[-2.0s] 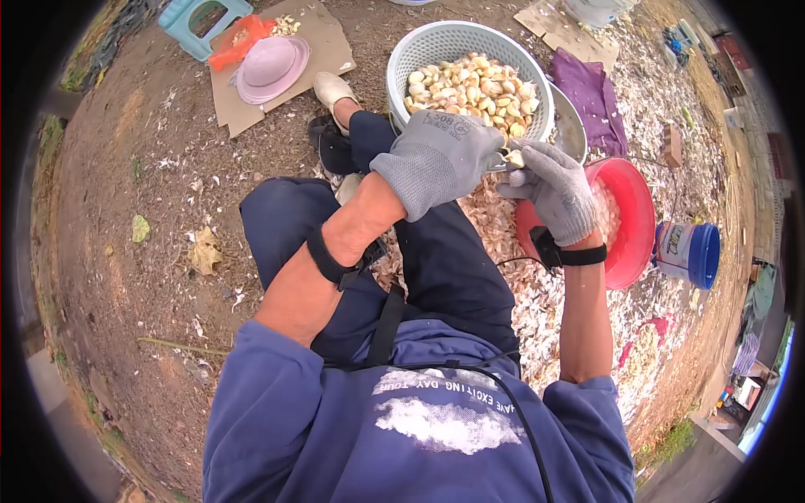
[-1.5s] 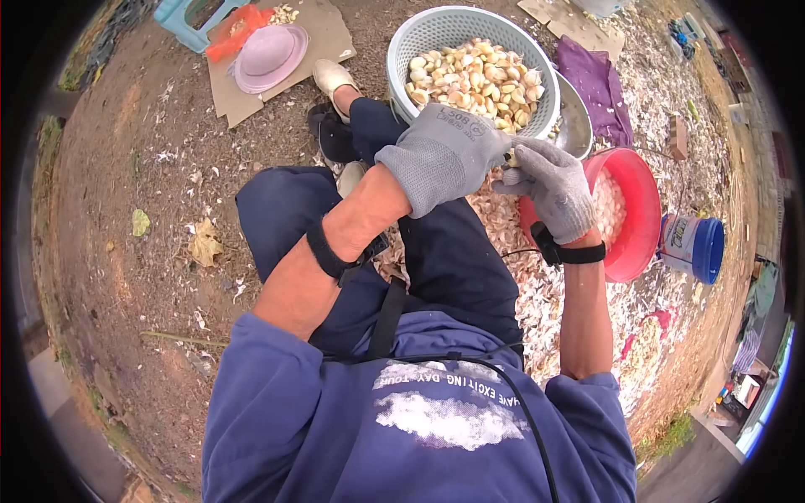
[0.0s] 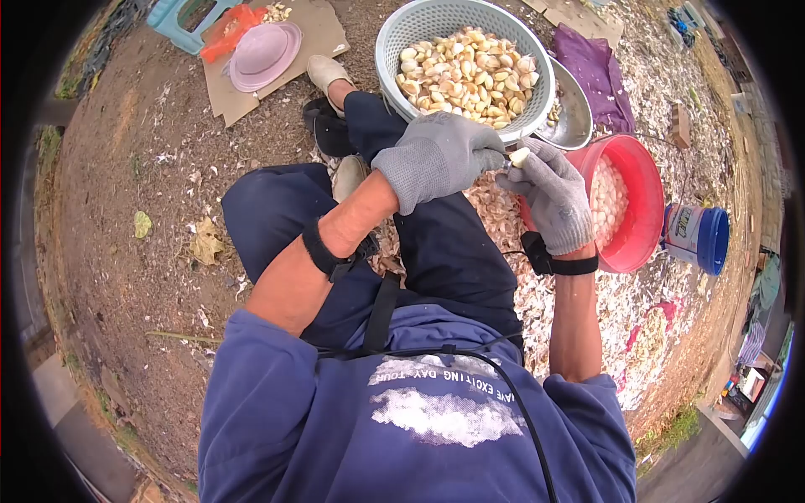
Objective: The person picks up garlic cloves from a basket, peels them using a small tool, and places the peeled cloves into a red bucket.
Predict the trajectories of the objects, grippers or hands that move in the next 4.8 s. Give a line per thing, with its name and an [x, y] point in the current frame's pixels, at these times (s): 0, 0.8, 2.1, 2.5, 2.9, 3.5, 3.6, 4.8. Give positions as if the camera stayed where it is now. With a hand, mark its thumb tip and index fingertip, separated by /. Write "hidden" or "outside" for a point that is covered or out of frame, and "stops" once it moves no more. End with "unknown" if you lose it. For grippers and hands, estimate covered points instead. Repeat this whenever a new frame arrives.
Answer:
small metal peeling knife: [506, 160] [507, 163] [488, 145] [490, 158] [491, 167] [490, 169] [491, 171] [491, 178]
garlic clove: [519, 156] [524, 161] [506, 165] [504, 166] [500, 173] [498, 171] [498, 174] [568, 176]
left hand: [499, 163]/[496, 152] [499, 156]/[497, 163] [471, 136]/[463, 132] [484, 161]/[474, 154] [485, 163]/[476, 156] [481, 163]/[474, 159] [482, 164]/[475, 158] [488, 179]/[481, 171]
right hand: [534, 156]/[518, 143] [537, 163]/[519, 140] [508, 166]/[499, 152] [504, 171]/[504, 156] [495, 178]/[497, 159] [499, 181]/[502, 164] [499, 183]/[502, 167] [577, 185]/[561, 171]

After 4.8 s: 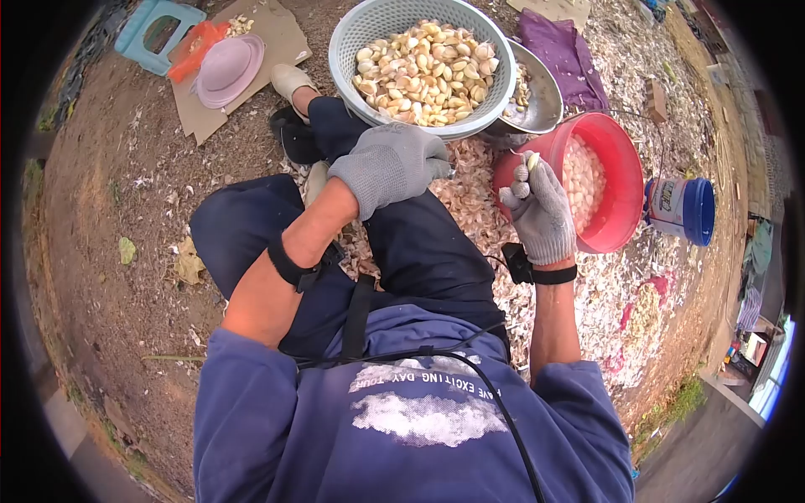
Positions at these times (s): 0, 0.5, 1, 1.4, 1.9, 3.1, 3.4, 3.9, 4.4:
small metal peeling knife: [452, 170] hidden hidden hidden hidden [434, 130] [437, 127] [443, 134] [443, 139]
garlic clove: hidden hidden hidden hidden [450, 86] [450, 124] [449, 122] [451, 129] [450, 133]
left hand: [447, 172]/[441, 164] [411, 150]/[398, 146] [396, 137]/[380, 137] [389, 131]/[378, 132] [401, 117]/[385, 120] [428, 119]/[423, 116] [428, 121]/[422, 120] [432, 130]/[426, 129] [433, 129]/[430, 127]
right hand: [542, 168]/[525, 155] [600, 177]/[609, 167] [469, 89]/[460, 83] [456, 97]/[453, 96] [457, 81]/[452, 76] [465, 114]/[450, 108] [462, 114]/[448, 106] [453, 136]/[452, 119] [461, 137]/[449, 122]

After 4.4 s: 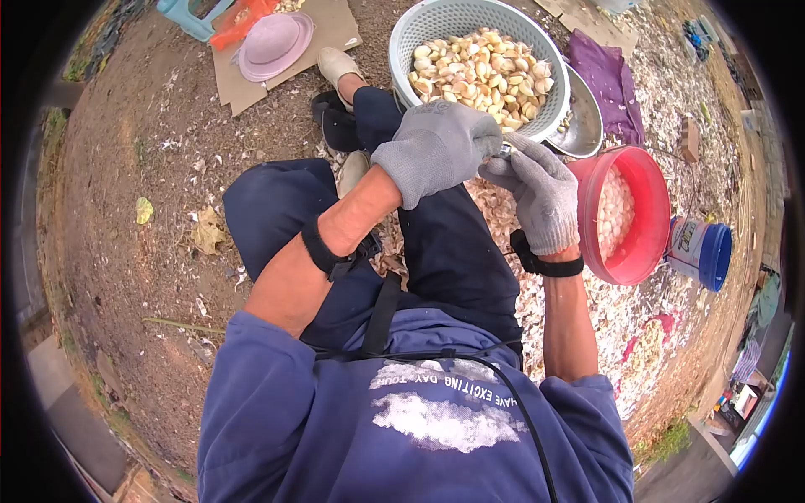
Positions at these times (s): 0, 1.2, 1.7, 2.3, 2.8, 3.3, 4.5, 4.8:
small metal peeling knife: [499, 153] [496, 155] [499, 160] [498, 156] [487, 144] [479, 146] [490, 131] [499, 142]
garlic clove: [507, 148] [508, 157] [506, 160] [511, 159] [541, 169] hidden hidden hidden
left hand: [493, 143]/[487, 139] [483, 148]/[480, 140] [486, 156]/[486, 149] [489, 149]/[484, 145] [475, 139]/[468, 134] [467, 140]/[460, 142] [479, 134]/[469, 133] [483, 137]/[474, 133]
right hand: [518, 155]/[507, 138] [522, 163]/[508, 148] [510, 166]/[501, 153] [524, 166]/[512, 152] [553, 177]/[541, 161] [635, 202]/[641, 192] [518, 121]/[516, 111] [528, 141]/[517, 126]

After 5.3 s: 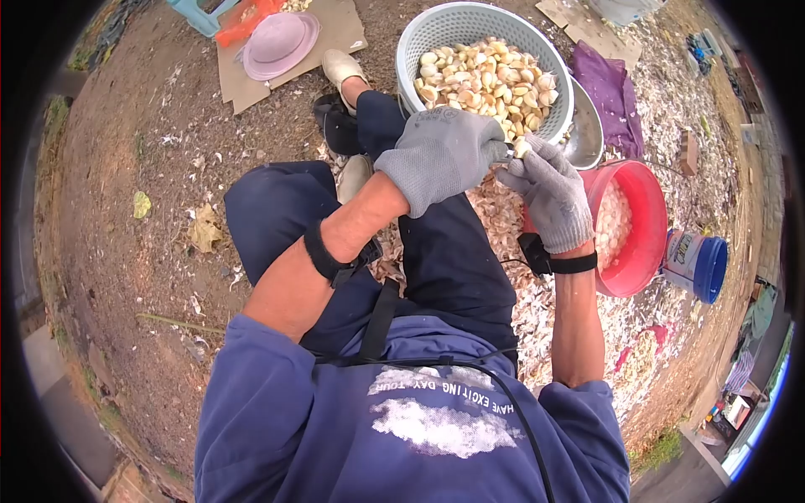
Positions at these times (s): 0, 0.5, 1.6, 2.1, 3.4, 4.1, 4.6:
small metal peeling knife: [508, 152] [512, 157] [504, 158] [506, 164] [507, 176] [502, 179] [499, 188]
garlic clove: [521, 148] [524, 154] [515, 157] [516, 160] [517, 178] [518, 188] [511, 197]
left hand: [501, 150]/[491, 145] [501, 152]/[497, 148] [489, 159]/[488, 156] [496, 158]/[491, 154] [493, 184]/[491, 171] [492, 175]/[485, 168] [497, 184]/[492, 176]
right hand: [535, 156]/[522, 141] [537, 166]/[522, 143] [519, 165]/[511, 149] [523, 169]/[513, 153] [528, 183]/[516, 172] [532, 191]/[518, 175] [524, 196]/[510, 180]

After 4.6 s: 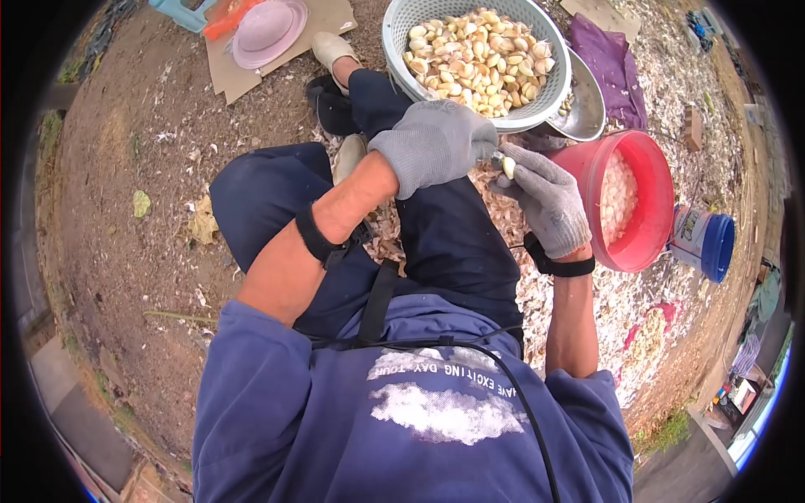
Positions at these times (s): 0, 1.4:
garlic clove: [508, 166] [607, 184]
right hand: [522, 164]/[506, 148] [616, 188]/[609, 173]

